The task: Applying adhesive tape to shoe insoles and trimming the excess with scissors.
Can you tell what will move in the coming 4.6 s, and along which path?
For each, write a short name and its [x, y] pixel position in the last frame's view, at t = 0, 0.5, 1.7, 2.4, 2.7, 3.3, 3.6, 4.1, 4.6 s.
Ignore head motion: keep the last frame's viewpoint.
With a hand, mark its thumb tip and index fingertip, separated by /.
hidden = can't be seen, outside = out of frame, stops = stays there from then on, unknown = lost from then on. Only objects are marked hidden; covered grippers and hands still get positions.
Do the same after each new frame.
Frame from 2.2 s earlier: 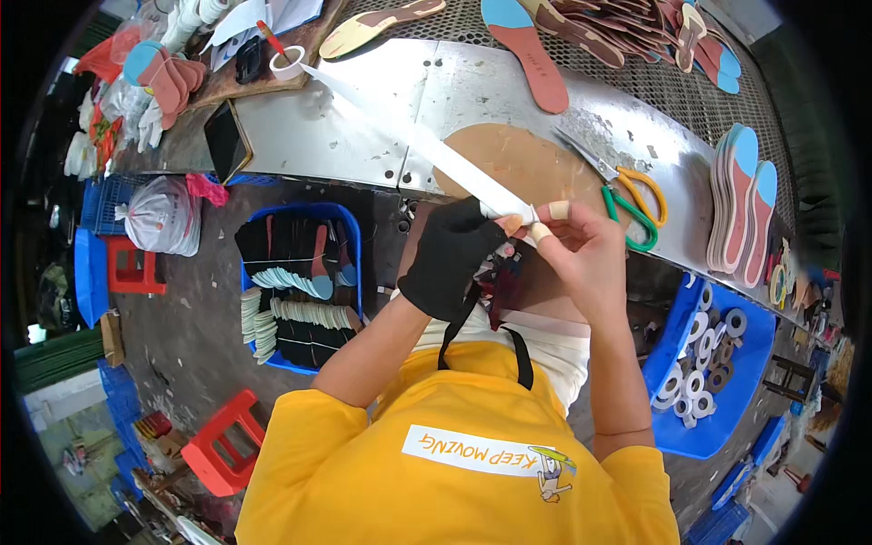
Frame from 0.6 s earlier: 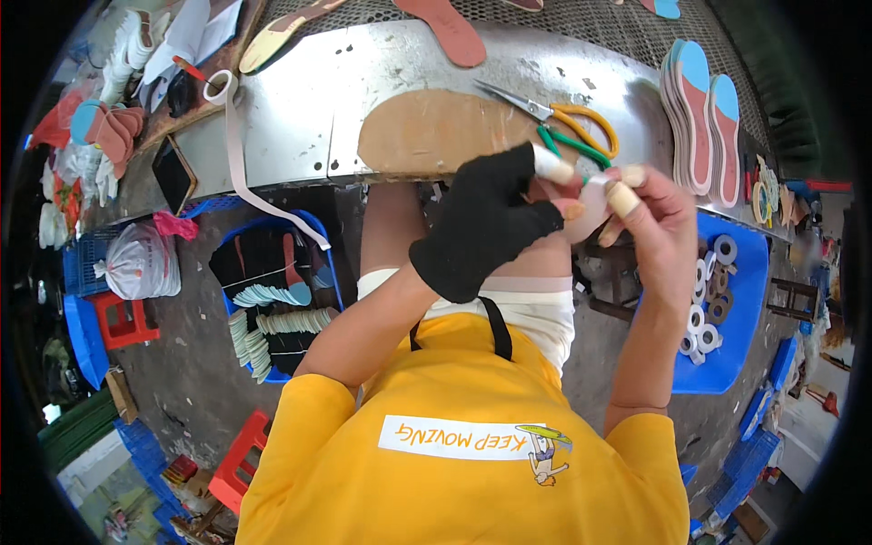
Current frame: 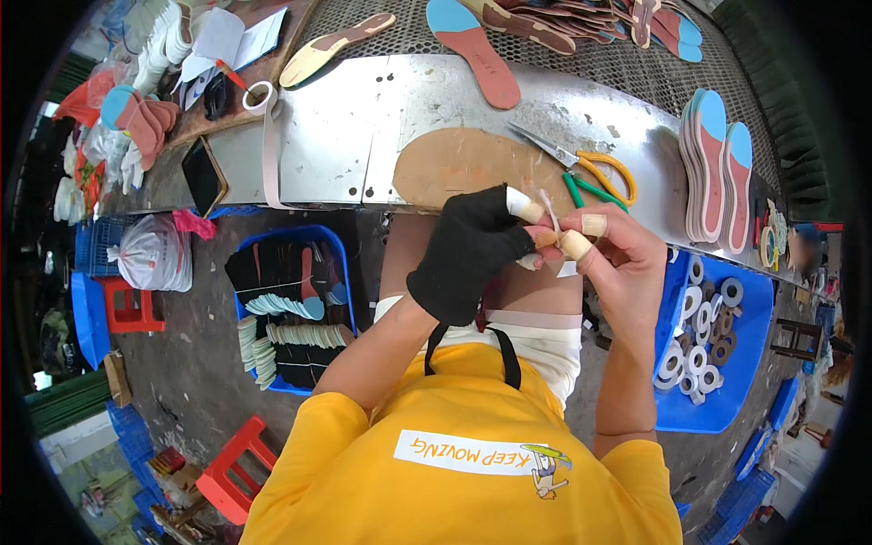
long pale adhesive tape strip: [553, 234] [561, 241] [527, 284] [503, 242] [500, 255] [505, 268] [519, 279] [537, 246] [511, 387]
left hand: [541, 233]/[541, 227] [560, 237]/[559, 233] [477, 287]/[485, 272] [482, 225]/[466, 198] [490, 227]/[481, 211] [475, 221]/[489, 216] [493, 250]/[501, 230] [480, 264]/[490, 242] [195, 290]/[189, 282]
right hand: [567, 240]/[565, 224] [573, 242]/[575, 231] [573, 297]/[577, 302] [503, 224]/[501, 207] [510, 225]/[508, 209] [521, 233]/[520, 214] [529, 242]/[528, 223] [629, 239]/[628, 217] [785, 374]/[785, 357]

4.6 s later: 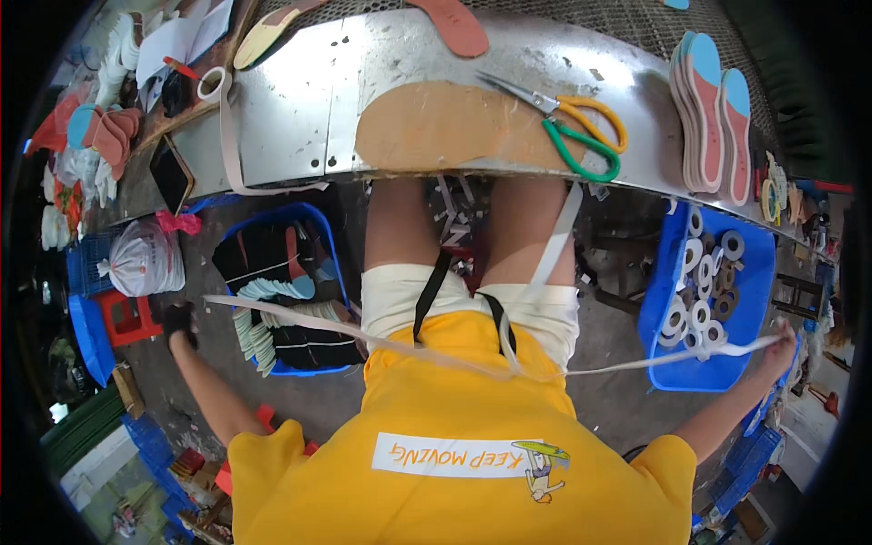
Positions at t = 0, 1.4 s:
long pale adhesive tape strip: [507, 357] [526, 264]
left hand: [180, 272]/[174, 265] [470, 291]/[475, 258]
right hand: [786, 352]/[787, 335] [513, 307]/[519, 291]

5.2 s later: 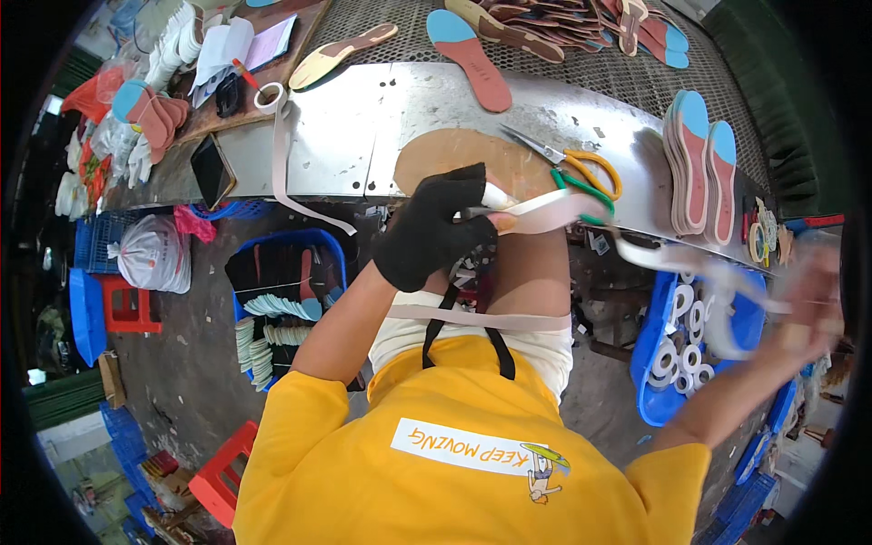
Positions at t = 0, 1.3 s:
long pale adhesive tape strip: [613, 234] [451, 314]
left hand: [499, 227]/[505, 211] [282, 200]/[288, 203]
right hand: [833, 357]/[796, 181] [568, 342]/[567, 313]

